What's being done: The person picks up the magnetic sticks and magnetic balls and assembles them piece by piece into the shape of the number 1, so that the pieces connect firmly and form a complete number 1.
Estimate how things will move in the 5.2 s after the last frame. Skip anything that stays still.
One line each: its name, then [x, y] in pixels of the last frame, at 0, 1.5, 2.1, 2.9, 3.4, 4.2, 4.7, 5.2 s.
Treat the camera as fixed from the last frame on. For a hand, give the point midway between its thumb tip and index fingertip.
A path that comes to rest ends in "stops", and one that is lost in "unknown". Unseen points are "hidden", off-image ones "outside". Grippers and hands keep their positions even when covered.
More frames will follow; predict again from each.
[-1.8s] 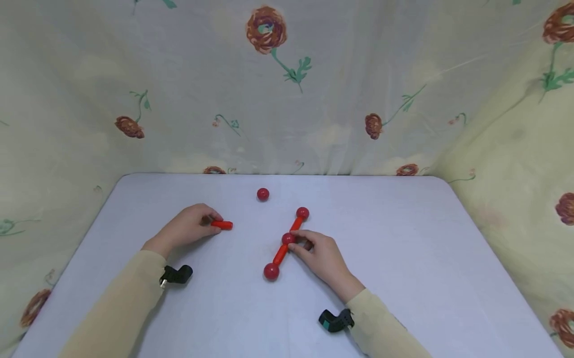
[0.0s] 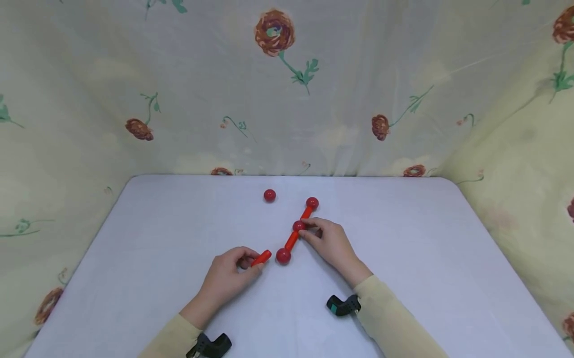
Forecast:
red magnetic stick: [261, 259] [272, 268] [274, 269] [274, 269] [275, 268] [275, 268] [279, 265] [275, 275]
left hand: [269, 257] [277, 266] [280, 268] [280, 267] [280, 267] [281, 267] [280, 257] [268, 202]
right hand: [306, 225] [306, 224] [306, 224] [312, 228] [299, 247] [293, 251] stops

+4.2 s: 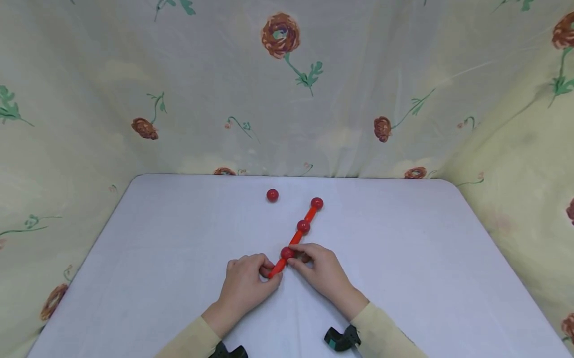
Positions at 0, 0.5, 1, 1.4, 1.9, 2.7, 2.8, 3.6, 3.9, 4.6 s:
red magnetic ball: [272, 195] [272, 195] [272, 195] [272, 195] [259, 210] [239, 259] [242, 263] [258, 284] [263, 290] [267, 292]
left hand: [284, 266] [283, 256] [271, 202] [279, 193] [267, 208] [252, 253] [255, 258] [268, 277] [271, 285] [275, 288]

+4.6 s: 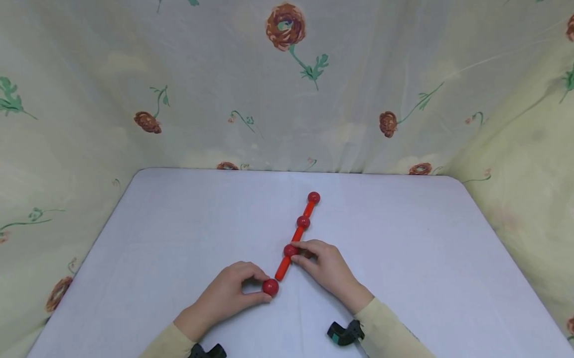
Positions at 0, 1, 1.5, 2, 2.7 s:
red magnetic ball-and-stick chain: [303, 223] [302, 223] [301, 224] [299, 226] [289, 231]
red magnetic stick: [283, 268] [282, 270] [284, 271] [283, 275] [281, 285]
red magnetic ball: [270, 287] [274, 288] [277, 291] [277, 295] [278, 307]
left hand: [278, 284] [282, 286] [284, 288] [284, 290] [287, 301]
right hand: [297, 248] [297, 248] [297, 249] [309, 230] [298, 227]

